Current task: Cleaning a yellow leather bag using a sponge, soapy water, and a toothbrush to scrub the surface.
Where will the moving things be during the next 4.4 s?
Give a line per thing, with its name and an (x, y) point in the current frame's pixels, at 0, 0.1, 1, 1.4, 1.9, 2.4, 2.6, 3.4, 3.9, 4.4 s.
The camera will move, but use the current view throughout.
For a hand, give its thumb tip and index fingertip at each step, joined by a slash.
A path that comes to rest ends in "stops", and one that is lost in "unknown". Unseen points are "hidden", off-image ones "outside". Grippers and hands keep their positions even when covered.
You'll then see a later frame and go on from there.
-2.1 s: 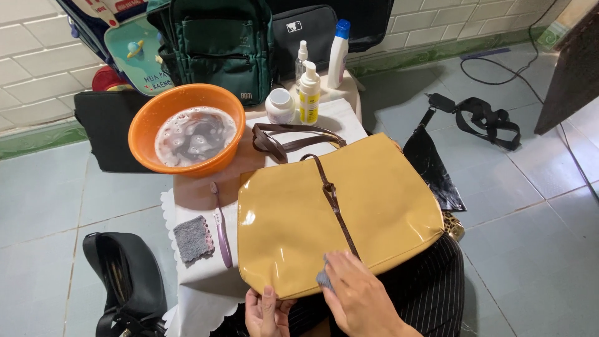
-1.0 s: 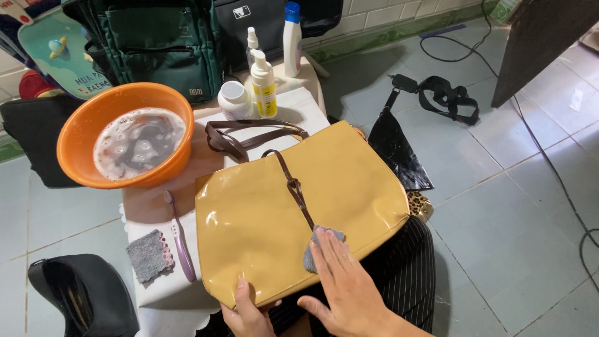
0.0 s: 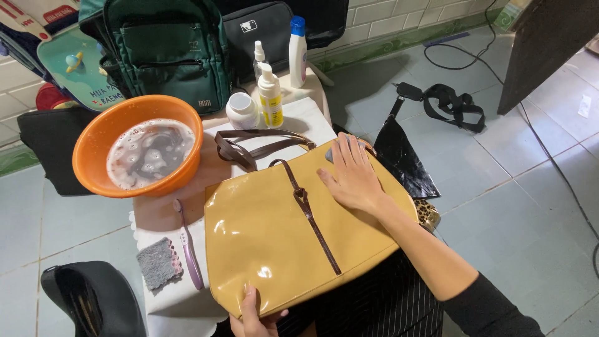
grey cleaning cloth: (331, 154) (316, 162) (265, 196) (272, 288) (219, 246) (276, 286) (273, 286) (262, 270) (330, 196) (352, 222)
yellow leather bag: (307, 223) (308, 222) (316, 220) (319, 217) (319, 209) (319, 214) (316, 216) (319, 214) (314, 218) (314, 219)
left hand: (248, 291)/(249, 278) (249, 292)/(248, 280) (253, 297)/(251, 282) (250, 306)/(244, 281) (257, 308)/(247, 288) (254, 315)/(248, 294) (252, 315)/(249, 296) (254, 312)/(252, 294) (248, 317)/(245, 293) (248, 312)/(244, 293)
right hand: (323, 171)/(338, 140) (306, 185)/(311, 155) (244, 234)/(261, 187) outside/(262, 294) (220, 285)/(203, 248) (301, 331)/(261, 291) (289, 315)/(260, 291) (266, 314)/(253, 275) (318, 220)/(331, 188) (333, 253)/(351, 213)

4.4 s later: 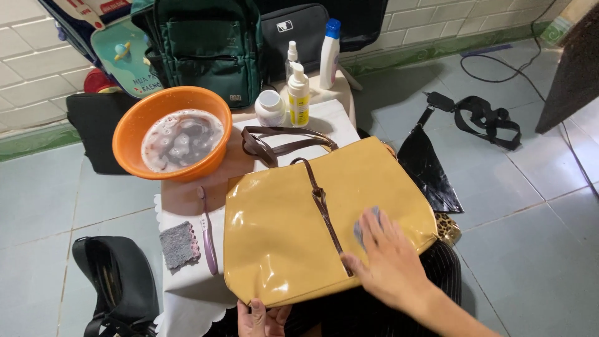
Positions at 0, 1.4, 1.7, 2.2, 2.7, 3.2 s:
grey cleaning cloth: (365, 226) (336, 193) (308, 220) (270, 181) (332, 294) (336, 212)
right hand: (343, 253)/(365, 217) (339, 214)/(334, 187) (311, 246)/(308, 214) (257, 201)/(276, 171) (358, 302)/(328, 284) (348, 230)/(333, 209)

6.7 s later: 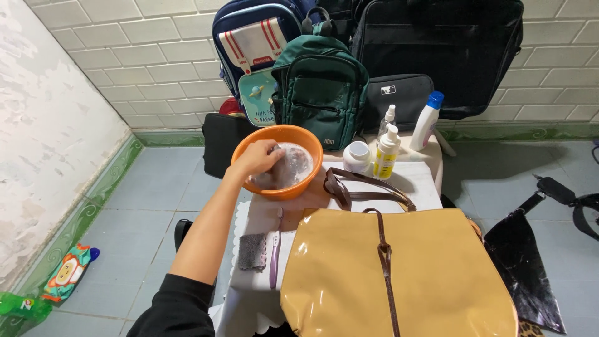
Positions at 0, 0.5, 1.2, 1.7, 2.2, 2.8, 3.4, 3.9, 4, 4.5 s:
grey cleaning cloth: (270, 164) (278, 165) (274, 158) (267, 160) (266, 158) (267, 160) (270, 156) (275, 153) stops
left hand: (280, 154)/(280, 153) (281, 175)/(280, 160) (275, 147)/(278, 148) (272, 150)/(269, 152) (271, 149)/(268, 148) (268, 152)/(263, 147) (274, 158)/(269, 140) (273, 156)/(274, 147) (272, 156)/(274, 146) (273, 147)/(273, 147)

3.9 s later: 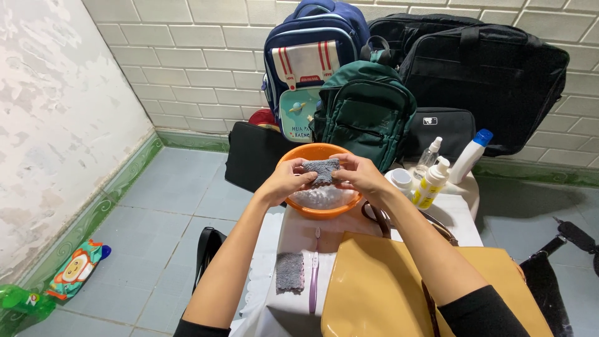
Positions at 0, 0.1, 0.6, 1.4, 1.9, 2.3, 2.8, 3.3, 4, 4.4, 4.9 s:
grey cleaning cloth: (321, 172) (324, 173) (323, 172) (314, 178) (314, 172) (290, 202) (293, 202) (298, 209) (293, 213) stops
left hand: (318, 176)/(318, 166) (317, 176)/(319, 165) (320, 166)/(317, 166) (312, 172)/(311, 175) (306, 178)/(303, 172) (298, 210)/(288, 200) (280, 198)/(287, 205) (294, 210)/(300, 198) (312, 165)/(304, 161) (362, 159)/(360, 140) (419, 180)/(420, 158)
right hand: (332, 174)/(331, 159) (337, 175)/(333, 161) (335, 171)/(333, 166) (330, 176)/(321, 176) (327, 170)/(326, 160) (298, 188)/(296, 184) (307, 193)/(299, 183) (304, 211)/(303, 209) (330, 191)/(338, 196) (511, 319)/(468, 266) unknown

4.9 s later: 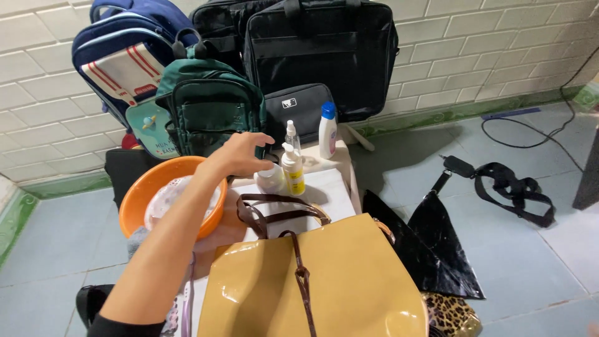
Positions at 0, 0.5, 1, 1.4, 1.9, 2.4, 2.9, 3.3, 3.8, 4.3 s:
yellow and white foam pump bottle: (293, 172) (300, 177) (334, 308) outside (287, 325) (292, 322) (355, 307) (371, 314) (284, 319) (279, 297)
left hand: (270, 167)/(271, 143) (308, 183)/(294, 171) outside/(338, 304) outside/(256, 311) outside/(233, 324) outside/(239, 324) outside/(233, 321) outside/(234, 321) outside/(235, 323) outside/(239, 324)

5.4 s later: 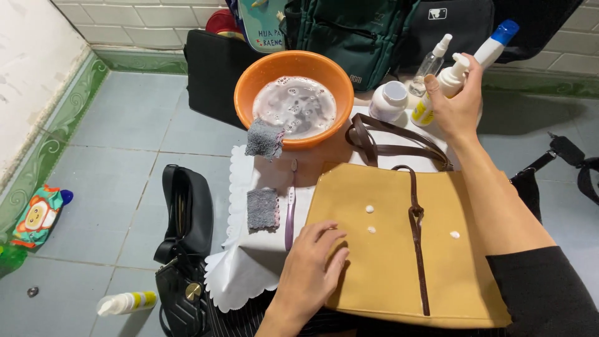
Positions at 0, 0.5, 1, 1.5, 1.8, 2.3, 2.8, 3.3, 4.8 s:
yellow and white foam pump bottle: (440, 92) (456, 101) stops
purple and white toothbrush: (291, 203) (297, 194) (399, 259) (385, 249) (413, 240) (408, 239) (424, 247) (374, 247) (397, 217)
left hand: (343, 253)/(340, 234) (301, 223)/(294, 218) (374, 292)/(371, 275) (317, 281)/(307, 261) (307, 263)/(295, 244) (329, 293)/(285, 247) (339, 301)/(292, 247) (339, 304)/(303, 242) (338, 302)/(303, 236)
right hand: (428, 80)/(463, 55) (447, 247)/(434, 231) (413, 299)/(412, 272) (413, 279)/(408, 257) (420, 276)/(417, 253) (415, 278)/(411, 257) (433, 294)/(425, 274) (402, 273)/(391, 258) (406, 257)/(396, 234)

